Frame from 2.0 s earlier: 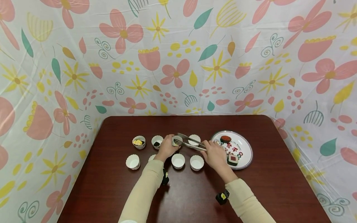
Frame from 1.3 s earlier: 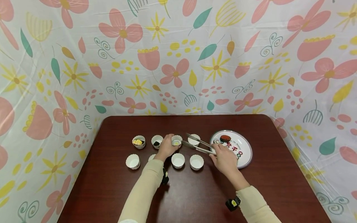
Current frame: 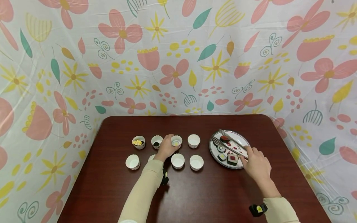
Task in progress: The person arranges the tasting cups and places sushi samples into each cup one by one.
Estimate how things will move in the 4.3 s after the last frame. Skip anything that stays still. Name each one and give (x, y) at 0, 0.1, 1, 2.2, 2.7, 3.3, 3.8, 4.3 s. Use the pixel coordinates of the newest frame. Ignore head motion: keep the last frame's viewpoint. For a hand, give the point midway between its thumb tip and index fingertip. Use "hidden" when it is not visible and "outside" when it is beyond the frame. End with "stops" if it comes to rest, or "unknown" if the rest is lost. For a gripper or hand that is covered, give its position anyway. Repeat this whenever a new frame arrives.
metal serving tongs: (234, 146) (235, 146) (241, 146) stops
left hand: (182, 140) (182, 140) (182, 140) (182, 140) (182, 140) (182, 140) (184, 139) (189, 135)
right hand: (249, 152) (251, 152) (256, 153) stops

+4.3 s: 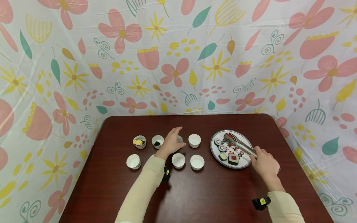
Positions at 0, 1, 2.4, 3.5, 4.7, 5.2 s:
metal serving tongs: (244, 146) (244, 146) (233, 147) (217, 145) stops
red roe-topped sushi: (229, 137) (229, 137) (217, 137) (200, 137) (197, 140) (196, 141)
left hand: (190, 135) (201, 136) (201, 139) stops
right hand: (258, 154) (260, 154) (250, 153) (233, 151) (228, 152) (231, 152)

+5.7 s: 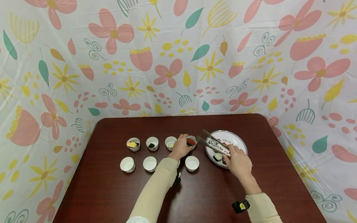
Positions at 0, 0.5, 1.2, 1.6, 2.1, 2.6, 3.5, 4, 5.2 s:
metal serving tongs: (218, 146) (225, 146) (227, 148) (226, 148) (226, 148) (226, 147) (228, 148) stops
left hand: (196, 141) (196, 141) (196, 141) (196, 141) (196, 141) (196, 140) (192, 140) (178, 143) (136, 158)
right hand: (232, 151) (240, 153) (243, 155) (241, 155) (241, 155) (242, 155) (244, 155) stops

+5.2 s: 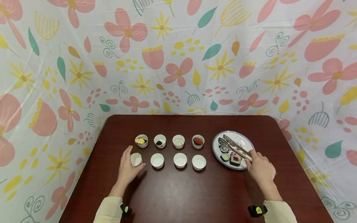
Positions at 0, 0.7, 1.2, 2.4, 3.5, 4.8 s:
metal serving tongs: (237, 148) (238, 149) (238, 149) (219, 146) (186, 143) (155, 153)
round spiral sushi roll: (223, 140) (223, 141) (223, 140) (202, 138) (170, 139) (140, 153)
right hand: (254, 157) (255, 158) (255, 157) (235, 152) (202, 147) (172, 154)

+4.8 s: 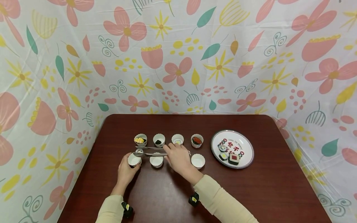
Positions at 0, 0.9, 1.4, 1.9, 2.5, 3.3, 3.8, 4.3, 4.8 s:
metal serving tongs: (155, 152) (149, 157) (150, 157) (155, 156) (172, 155) (212, 148) (232, 149) (238, 151) (237, 151)
round spiral sushi roll: (139, 152) (135, 158) stops
right hand: (171, 153) (165, 157) (166, 157) (172, 157) (189, 157) (229, 154) (248, 156) (255, 158) (255, 160)

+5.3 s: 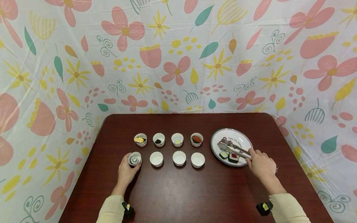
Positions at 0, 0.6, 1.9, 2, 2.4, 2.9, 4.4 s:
metal serving tongs: (237, 150) (238, 149) (240, 146) (239, 146) (237, 145) (235, 145) (216, 144)
round spiral sushi roll: (223, 146) (223, 145) (225, 140) (224, 140) (222, 140) (220, 140) (201, 138)
left hand: (141, 159) (141, 159) (149, 153) (152, 154) (160, 155) (164, 157) (164, 158)
right hand: (255, 157) (256, 157) (256, 154) (256, 153) (255, 153) (252, 153) (233, 150)

